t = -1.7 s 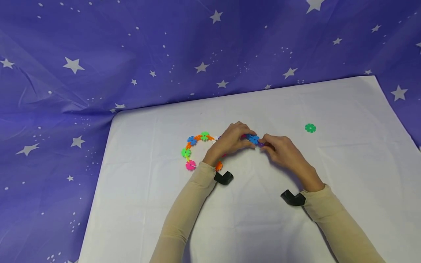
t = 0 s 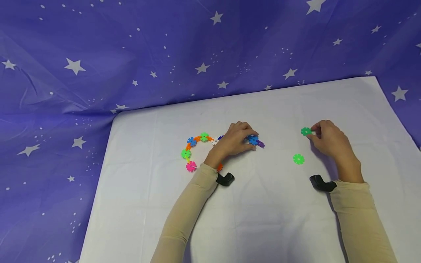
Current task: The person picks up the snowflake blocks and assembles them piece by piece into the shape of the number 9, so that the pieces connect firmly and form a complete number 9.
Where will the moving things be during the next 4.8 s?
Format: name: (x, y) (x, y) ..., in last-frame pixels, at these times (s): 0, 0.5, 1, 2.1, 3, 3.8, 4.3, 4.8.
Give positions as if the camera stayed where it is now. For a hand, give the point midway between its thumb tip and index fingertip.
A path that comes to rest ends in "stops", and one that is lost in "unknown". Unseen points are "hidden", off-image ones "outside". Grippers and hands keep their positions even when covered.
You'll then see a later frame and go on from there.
teal green snowflake block: (306, 131) (305, 134) (274, 145) (266, 147) (263, 147) stops
lime green snowflake block: (299, 159) (299, 159) (299, 159) (299, 159) (299, 159) (299, 159) (295, 157) (272, 149)
right hand: (312, 133) (309, 133) (278, 142) (267, 144) (264, 146) (294, 147) (294, 158) (272, 151)

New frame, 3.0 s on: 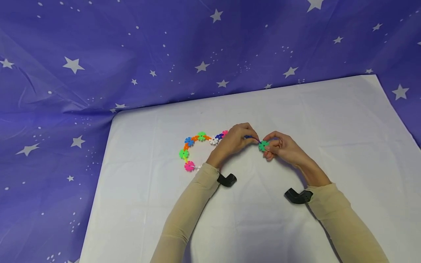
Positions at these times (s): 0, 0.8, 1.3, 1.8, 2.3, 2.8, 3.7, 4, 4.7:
lime green snowflake block: (299, 158) (299, 158) (295, 156) (272, 148) (270, 147) (268, 146) (266, 147) stops
right hand: (265, 145) (294, 146) (294, 157) (272, 150) (270, 149) (266, 148) stops

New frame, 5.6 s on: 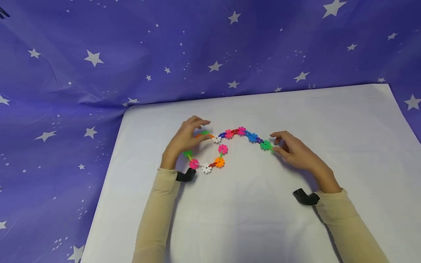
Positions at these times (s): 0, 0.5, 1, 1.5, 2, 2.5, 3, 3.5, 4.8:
multicolored snowflake block chain with loop: (216, 140) (221, 136) (228, 132) (236, 137) (240, 139) (241, 138) (244, 139) (250, 145) (251, 147)
purple snowflake block: (260, 141) (261, 146) (266, 152) (255, 175) (243, 181) (243, 181) (243, 184) (241, 189) (246, 190)
teal green snowflake block: (266, 145) (265, 152) (268, 159) (255, 183) (239, 188) (238, 188) (238, 190) (234, 195) (240, 195)
lime green snowflake block: (272, 149) (271, 157) (272, 167) (254, 192) (236, 196) (234, 196) (233, 198) (229, 200) (233, 199)
left hand: (210, 130) (196, 136) (200, 135) (206, 137) (211, 129) (221, 162) (236, 191) (237, 200) (238, 202)
right hand: (272, 142) (268, 154) (268, 152) (260, 170) (253, 167) (245, 136) (249, 137) (260, 139) (249, 124)

